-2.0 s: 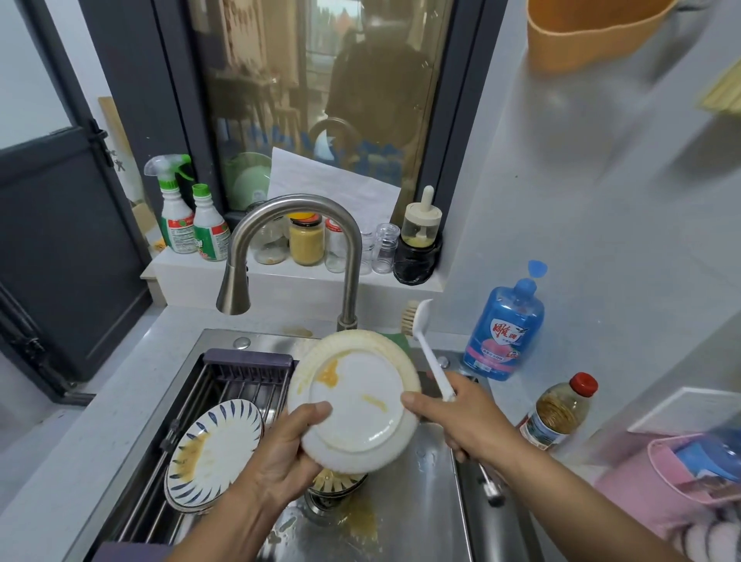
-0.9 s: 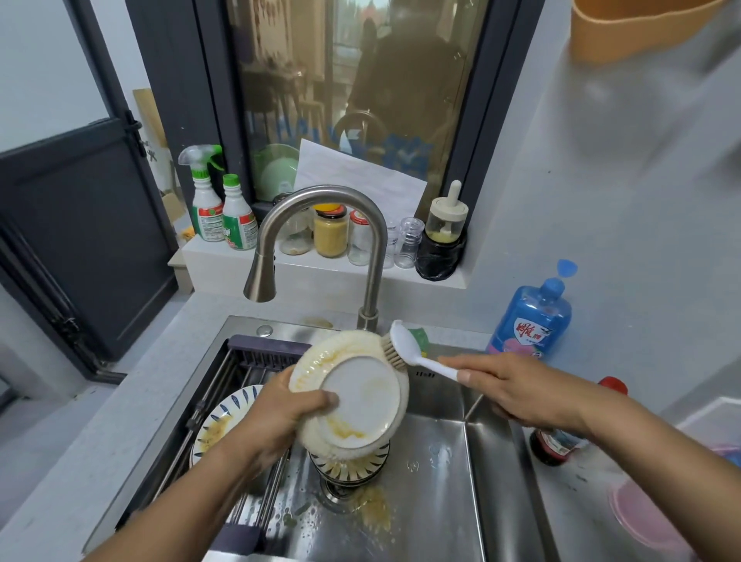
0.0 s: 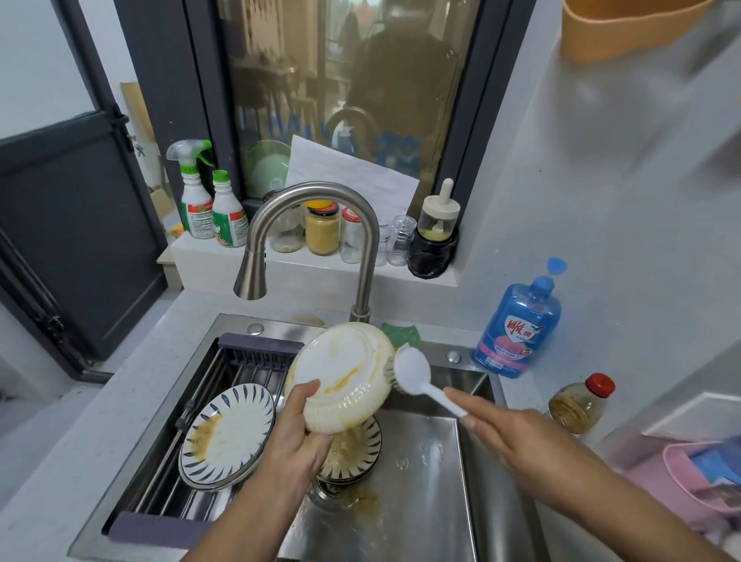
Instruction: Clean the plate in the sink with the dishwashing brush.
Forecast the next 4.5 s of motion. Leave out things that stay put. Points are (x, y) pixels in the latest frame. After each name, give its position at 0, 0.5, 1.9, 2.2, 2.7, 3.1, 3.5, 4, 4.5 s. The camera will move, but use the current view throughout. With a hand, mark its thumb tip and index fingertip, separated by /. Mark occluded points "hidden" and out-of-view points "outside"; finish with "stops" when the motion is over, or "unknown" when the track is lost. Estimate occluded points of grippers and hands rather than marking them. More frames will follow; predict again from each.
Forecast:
white dish brush with dark handle: (461, 413) (399, 395) (385, 431) (382, 440) (373, 444) (376, 449) (375, 445) (375, 442) (429, 466)
cream plate: (340, 378) (339, 403) (332, 411) (336, 417) (341, 408) (338, 415) (337, 414) (341, 411) (393, 428)
dark-striped plate stack: (347, 447) (347, 447) (347, 447) (347, 447) (347, 447) (346, 428) (345, 417) (344, 407) hidden
left hand: (328, 383)/(335, 373) (329, 380)/(338, 379) (335, 464)/(361, 433) (344, 468)/(363, 438) (330, 450)/(329, 443) (318, 446)/(287, 443) (318, 452)/(290, 463) (318, 420)/(328, 435) (368, 421)/(365, 431)
right hand: (462, 416)/(441, 383) (401, 396)/(380, 372) (383, 437)/(390, 448) (380, 442)/(391, 456) (363, 452)/(368, 451) (356, 433)/(383, 432) (347, 417)/(369, 426) (348, 443)/(363, 425) (402, 464)/(410, 458)

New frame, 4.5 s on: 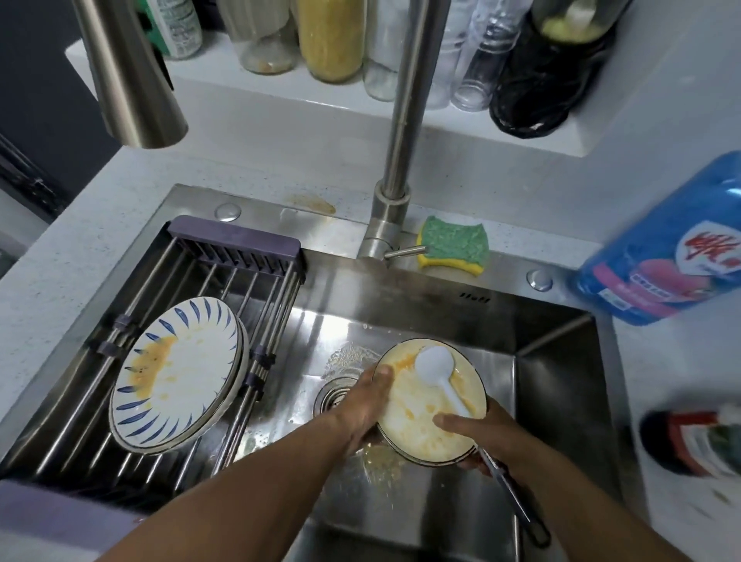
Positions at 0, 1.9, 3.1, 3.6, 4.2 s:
white dish brush with dark handle: (477, 440) (410, 368) (511, 502) (509, 421) (521, 431)
cream plate: (431, 401) (538, 549) (538, 549) (538, 549) hidden
blue-striped plates with orange stain: (177, 373) (183, 374) (422, 393) (409, 397) (434, 398)
left hand: (391, 361)/(387, 367) (151, 417)/(167, 405) (367, 354)/(375, 359) (353, 357)/(365, 366) (382, 354)/(370, 367)
right hand: (435, 426)/(447, 411) (225, 321)/(229, 320) (508, 400)/(490, 412) (506, 437)/(506, 421) (509, 427)/(509, 441)

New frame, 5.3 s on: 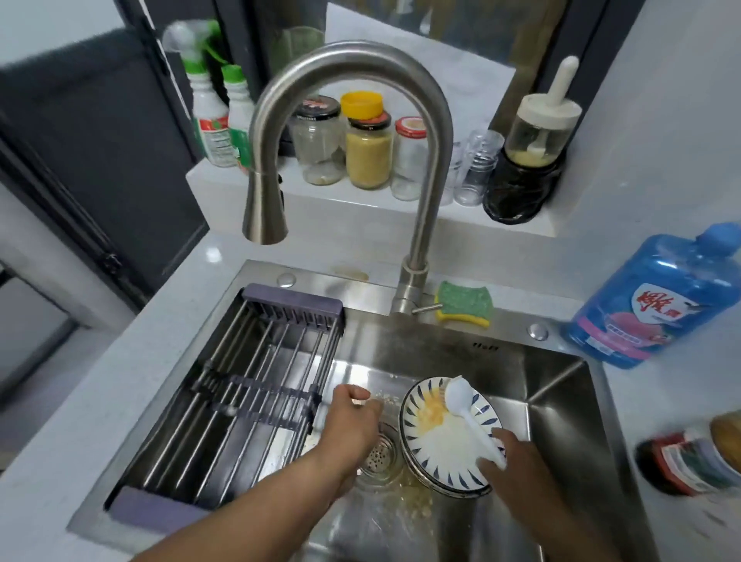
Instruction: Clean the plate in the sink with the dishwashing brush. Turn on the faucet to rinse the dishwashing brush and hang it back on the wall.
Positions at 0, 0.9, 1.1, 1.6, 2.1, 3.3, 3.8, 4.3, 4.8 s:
white dish brush with dark handle: (489, 445) (467, 453) (467, 453) (467, 453) (467, 453) (467, 453) (518, 471) outside outside
curved steel faucet spout: (353, 60) (353, 60) (353, 60) (353, 60) (348, 68) (444, 132) stops
left hand: (376, 399)/(369, 398) (256, 273)/(250, 214) (263, 276)/(246, 237) (252, 280)/(263, 281) (242, 214)/(262, 216) (372, 364)/(392, 382) (397, 460)/(411, 461) (358, 429)/(374, 425) (379, 406)/(395, 406)
right hand: (475, 468)/(485, 446) (434, 286)/(431, 282) (443, 288)/(437, 292) (436, 302)/(428, 313) (436, 310)/(428, 318) (423, 409)/(411, 417) (521, 485)/(508, 457) (451, 495)/(478, 524) (440, 502)/(459, 520)

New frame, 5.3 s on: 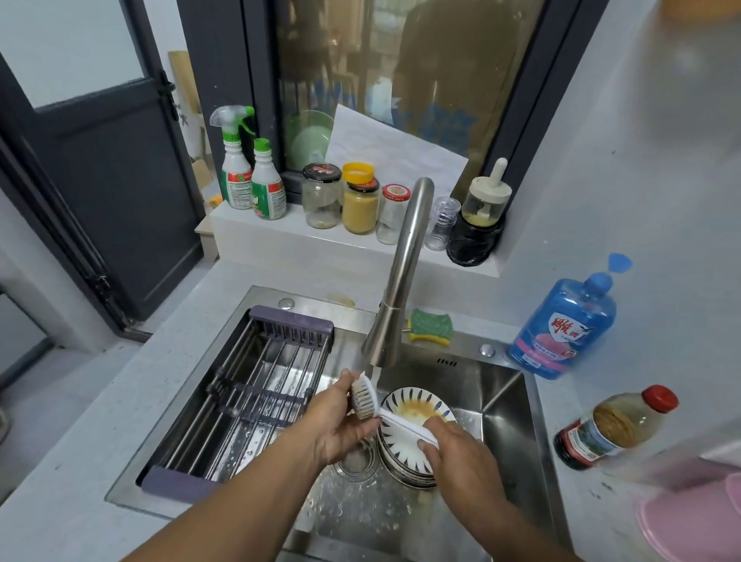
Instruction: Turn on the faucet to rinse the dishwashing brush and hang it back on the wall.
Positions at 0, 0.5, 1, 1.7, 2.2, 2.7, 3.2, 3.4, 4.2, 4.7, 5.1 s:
white dish brush with dark handle: (423, 435) (405, 464) (376, 389) (363, 380) (388, 369) (419, 428) (433, 434) (429, 429) (435, 410) (414, 466) (423, 420)
left hand: (352, 373)/(371, 388) (354, 372)/(375, 388) (370, 384)/(361, 372) (366, 399)/(374, 401) (383, 396)/(390, 393) (410, 431)/(361, 410) (399, 399)/(380, 403) (371, 391)/(376, 402) (347, 418)/(353, 416) (313, 419)/(324, 417) (345, 414)/(359, 419)
right hand: (420, 438)/(423, 429) (390, 431)/(384, 460) (358, 387)/(355, 392) (350, 389)/(357, 397) (396, 385)/(397, 380) (436, 474)/(428, 470) (425, 457)/(439, 481) (425, 449)/(443, 459) (428, 432)/(432, 410) (426, 476)/(409, 458) (414, 430)/(412, 416)

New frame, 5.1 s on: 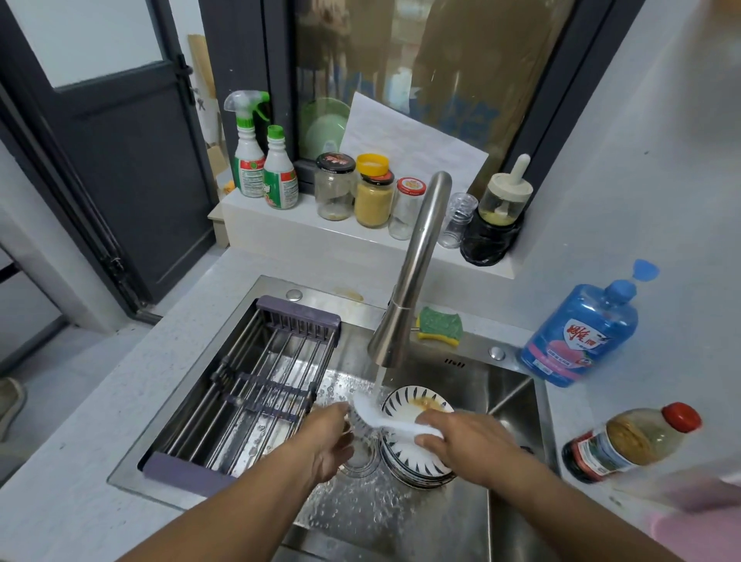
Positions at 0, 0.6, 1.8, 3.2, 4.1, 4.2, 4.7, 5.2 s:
white dish brush with dark handle: (428, 431) (431, 435) (442, 434) (706, 258) outside outside outside outside
left hand: (347, 411)/(361, 417) (342, 408)/(349, 391) (346, 433)/(358, 360) (683, 321)/(642, 333) outside outside outside outside
right hand: (417, 433)/(415, 418) (415, 442)/(415, 429) (440, 439)/(420, 410) (727, 281)/outside unknown

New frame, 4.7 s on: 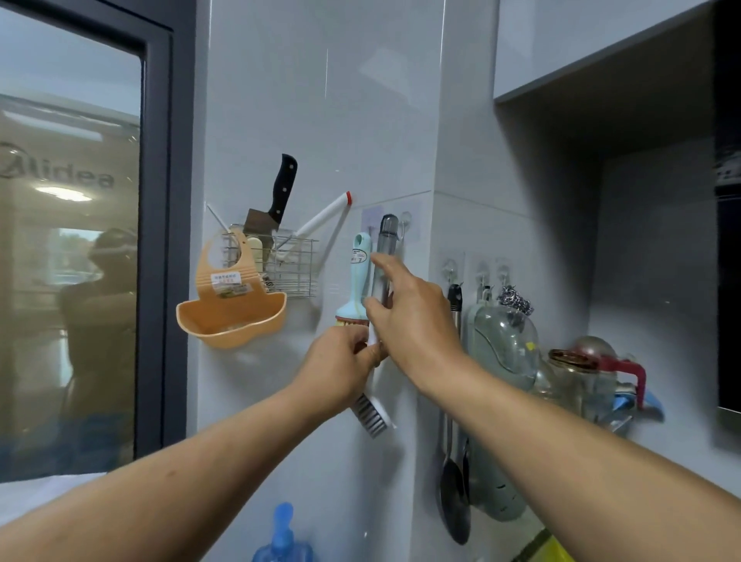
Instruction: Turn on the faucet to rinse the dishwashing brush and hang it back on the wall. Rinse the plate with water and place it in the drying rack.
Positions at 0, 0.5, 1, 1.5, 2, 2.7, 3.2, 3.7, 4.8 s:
white dish brush with dark handle: (376, 319) (388, 327) (384, 328) (389, 301) (389, 301) hidden hidden hidden hidden
left hand: (389, 341)/(375, 359) (395, 357)/(380, 375) (386, 356)/(378, 371) (359, 368)/(364, 380) (244, 500)/(255, 473) outside outside outside outside
right hand: (373, 295)/(370, 247) (383, 307)/(377, 262) (381, 305)/(375, 262) (349, 319)/(352, 315) (219, 449)/(218, 453) outside outside outside outside

